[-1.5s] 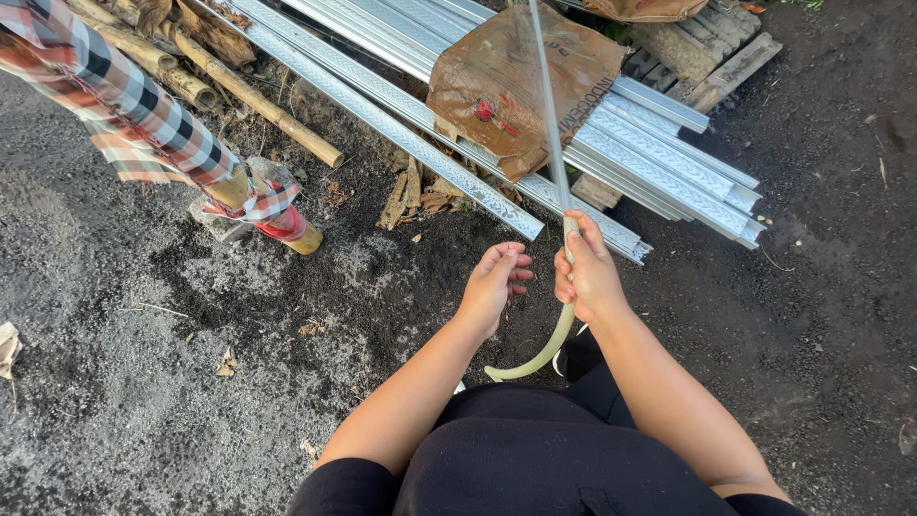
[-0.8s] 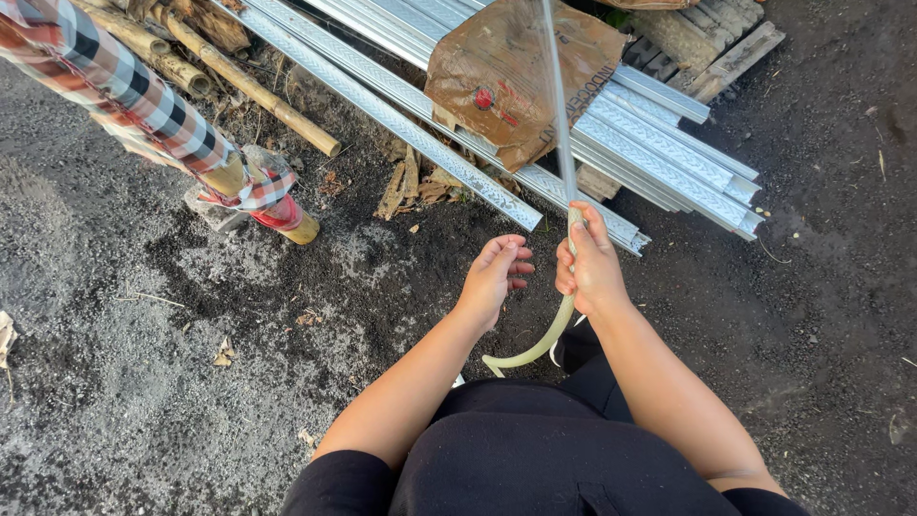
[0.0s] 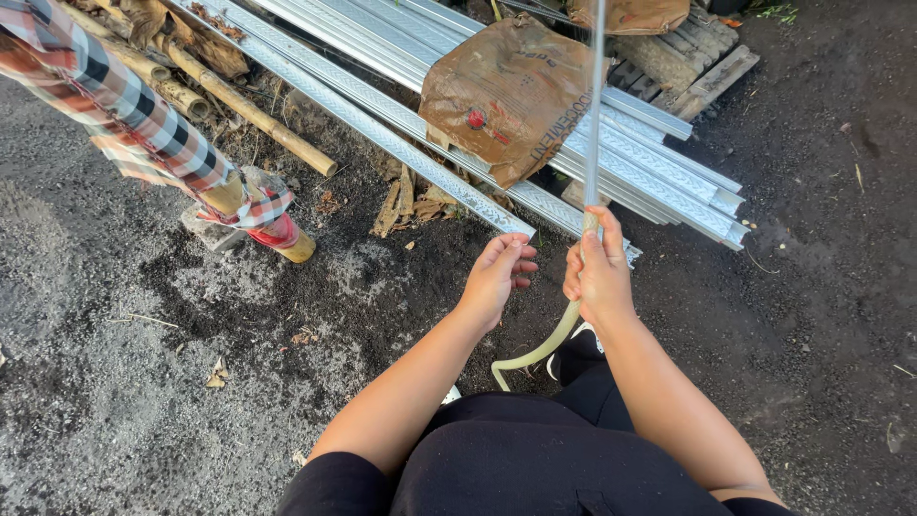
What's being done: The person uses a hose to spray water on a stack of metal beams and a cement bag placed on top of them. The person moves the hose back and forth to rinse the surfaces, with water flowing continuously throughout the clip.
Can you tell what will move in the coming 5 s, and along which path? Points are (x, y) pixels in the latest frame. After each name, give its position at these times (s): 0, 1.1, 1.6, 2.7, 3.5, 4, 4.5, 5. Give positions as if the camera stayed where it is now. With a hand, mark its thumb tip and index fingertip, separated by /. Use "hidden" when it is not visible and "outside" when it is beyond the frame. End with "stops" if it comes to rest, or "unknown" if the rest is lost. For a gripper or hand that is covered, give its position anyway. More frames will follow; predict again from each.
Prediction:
pale yellow garden hose: (565, 325) (586, 353) (587, 358) (575, 352) (576, 346) (583, 360) (592, 349) (597, 332)
left hand: (516, 244)/(526, 242) (538, 257)/(551, 256) (535, 263)/(548, 261) (529, 259)/(541, 259) (523, 259)/(536, 259) (554, 258)/(566, 260) (567, 246)/(579, 248) (602, 265)/(610, 265)
right hand: (590, 231)/(587, 209) (620, 256)/(612, 235) (621, 262)/(613, 240) (607, 257)/(599, 235) (619, 257)/(614, 238) (627, 276)/(623, 255) (632, 266)/(627, 247) (625, 249)/(624, 228)

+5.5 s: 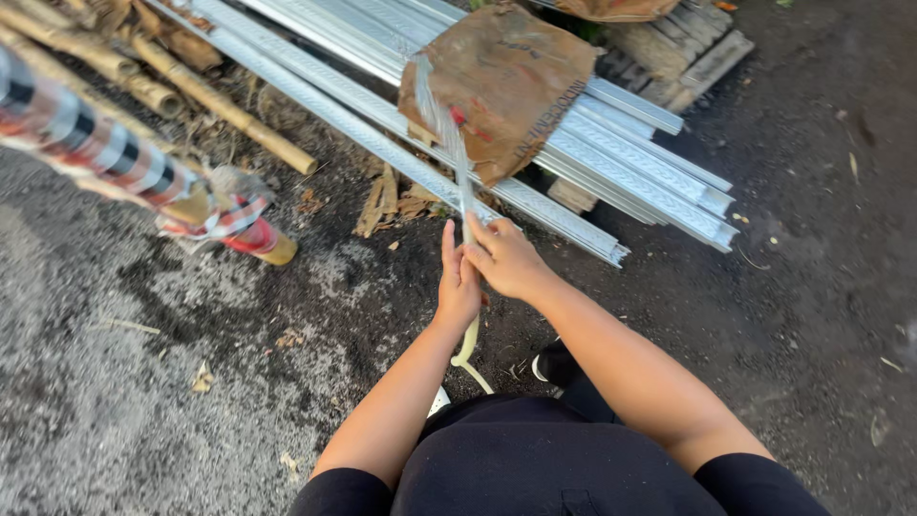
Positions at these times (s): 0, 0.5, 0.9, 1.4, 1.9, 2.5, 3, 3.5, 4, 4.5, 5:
pale yellow garden hose: (470, 335) (413, 327) (399, 338) (404, 343) (416, 346) (421, 324) (464, 330) (491, 317) (490, 314) (525, 317) (535, 344)
left hand: (469, 256)/(450, 229) (404, 246)/(398, 214) (368, 252)/(367, 230) (371, 262)/(367, 245) (389, 270)/(384, 252) (379, 235)/(371, 217) (461, 239)/(465, 220) (503, 225)/(509, 210) (465, 225)/(470, 202) (442, 233)/(435, 220) (450, 241)/(445, 226)
right hand: (473, 251)/(474, 219) (469, 250)/(459, 247) (449, 257)/(436, 258) (443, 257)/(428, 259) (459, 245)/(444, 241) (481, 248)/(465, 242) (474, 246)/(459, 236) (514, 243)/(503, 229) (483, 237)/(484, 194) (527, 226)/(527, 199) (510, 253)/(494, 227)

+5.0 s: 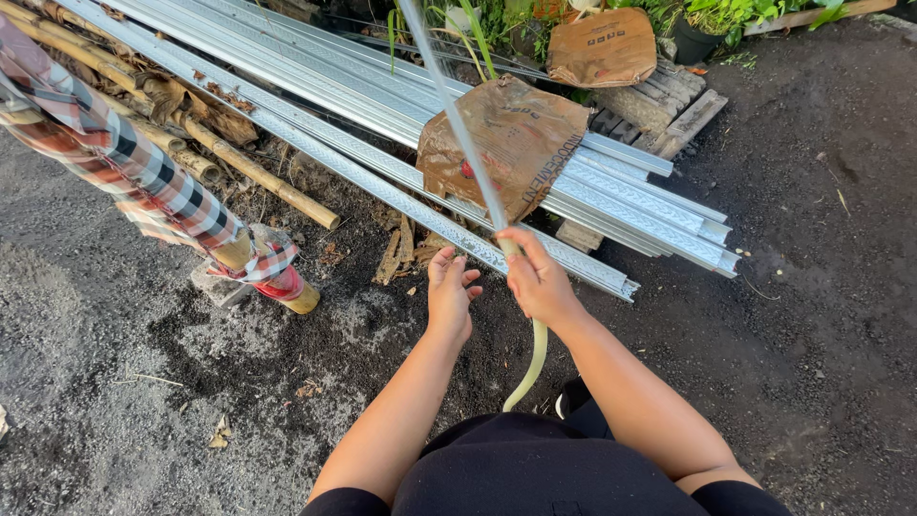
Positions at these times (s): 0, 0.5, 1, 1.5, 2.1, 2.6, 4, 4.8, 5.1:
pale yellow garden hose: (540, 341) (534, 343) (509, 326) (497, 325) (499, 325) (496, 323) stops
left hand: (459, 261)/(454, 250) (438, 261)/(434, 249) (385, 273)/(380, 265) (381, 272)/(375, 261) (394, 266)/(389, 255) (392, 268)/(390, 258) (382, 270)/(378, 260) stops
right hand: (513, 260)/(498, 238) (514, 261)/(502, 239) (504, 214)/(489, 195) (502, 199)/(493, 174) (484, 214)/(472, 192) (469, 217)/(458, 197) (465, 206)/(451, 191) (456, 213)/(442, 201) (464, 207)/(451, 195)

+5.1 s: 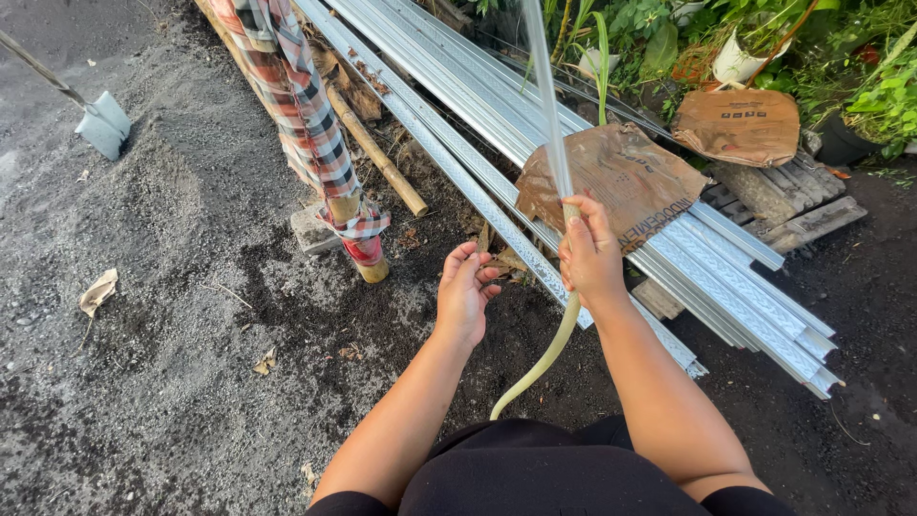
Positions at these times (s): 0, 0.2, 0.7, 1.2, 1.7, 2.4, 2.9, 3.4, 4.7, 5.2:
pale yellow garden hose: (565, 330) (564, 329) (554, 331) (537, 338) (527, 339) (529, 354) (553, 363) (558, 366) stops
left hand: (475, 257)/(474, 247) (475, 257)/(475, 248) (467, 262)/(467, 253) (446, 268)/(445, 259) (430, 280)/(429, 271) (444, 286)/(444, 279) (470, 286)/(470, 278) (472, 290)/(472, 282) stops
right hand: (573, 218)/(563, 204) (574, 219)/(565, 204) (548, 229)/(540, 214) (503, 247)/(490, 236) (491, 257)/(481, 246) (537, 274)/(537, 259) (553, 275)/(549, 262) (562, 279)/(556, 267) stops

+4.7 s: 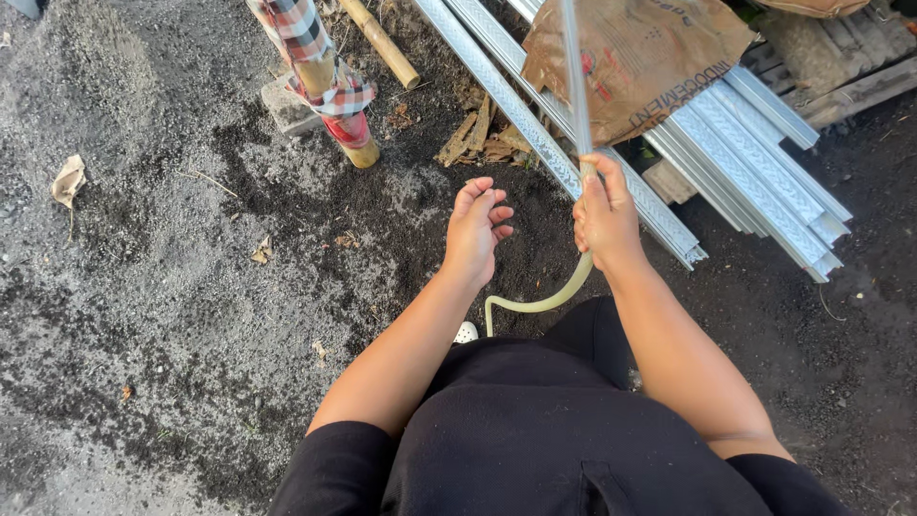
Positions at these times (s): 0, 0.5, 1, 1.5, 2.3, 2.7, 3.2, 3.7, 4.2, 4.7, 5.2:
pale yellow garden hose: (577, 278) (581, 280) (581, 281) (578, 282) (573, 274) (562, 253) (565, 258) (569, 274) (555, 255) (565, 250) (580, 250)
left hand: (489, 194)/(490, 183) (491, 195)/(492, 185) (493, 195)/(494, 185) (491, 196)/(492, 185) (533, 182)/(533, 151) (583, 176)/(570, 111) (598, 188)/(561, 111) (646, 251)/(648, 204) (558, 119)/(605, 128) (548, 91)/(573, 73) (572, 48)/(573, 37)
right hand: (588, 178)/(582, 162) (594, 178)/(586, 162) (593, 180)/(586, 165) (590, 179)/(582, 163) (591, 161)/(585, 141) (587, 115)/(585, 89) (569, 130)/(567, 109) (580, 124)/(583, 86) (534, 153)/(538, 151) (561, 133)/(572, 107) (591, 132)/(599, 107)

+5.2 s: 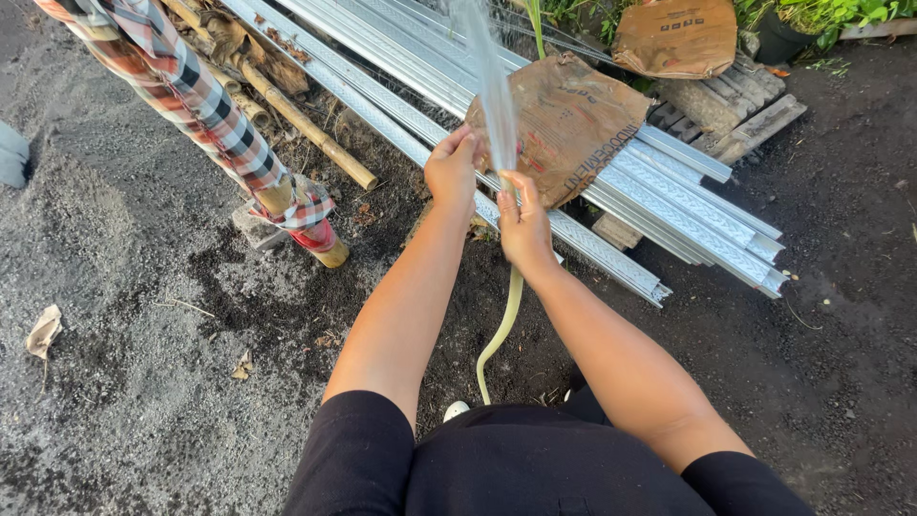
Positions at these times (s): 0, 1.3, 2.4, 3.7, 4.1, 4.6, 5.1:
pale yellow garden hose: (514, 297) (524, 310) (542, 313) (541, 314) (539, 318) (539, 319) (547, 324)
left hand: (472, 134)/(473, 125) (449, 208)/(443, 188) (465, 210)/(454, 189) (468, 213)/(457, 192) (468, 214)/(458, 193) (468, 214)/(458, 194) (482, 219)/(474, 198)
right hand: (499, 196)/(501, 175) (513, 215)/(509, 198) (530, 217)/(524, 202) (534, 218)/(524, 203) (526, 224)/(517, 210) (524, 229)/(516, 215) (540, 233)/(534, 220)

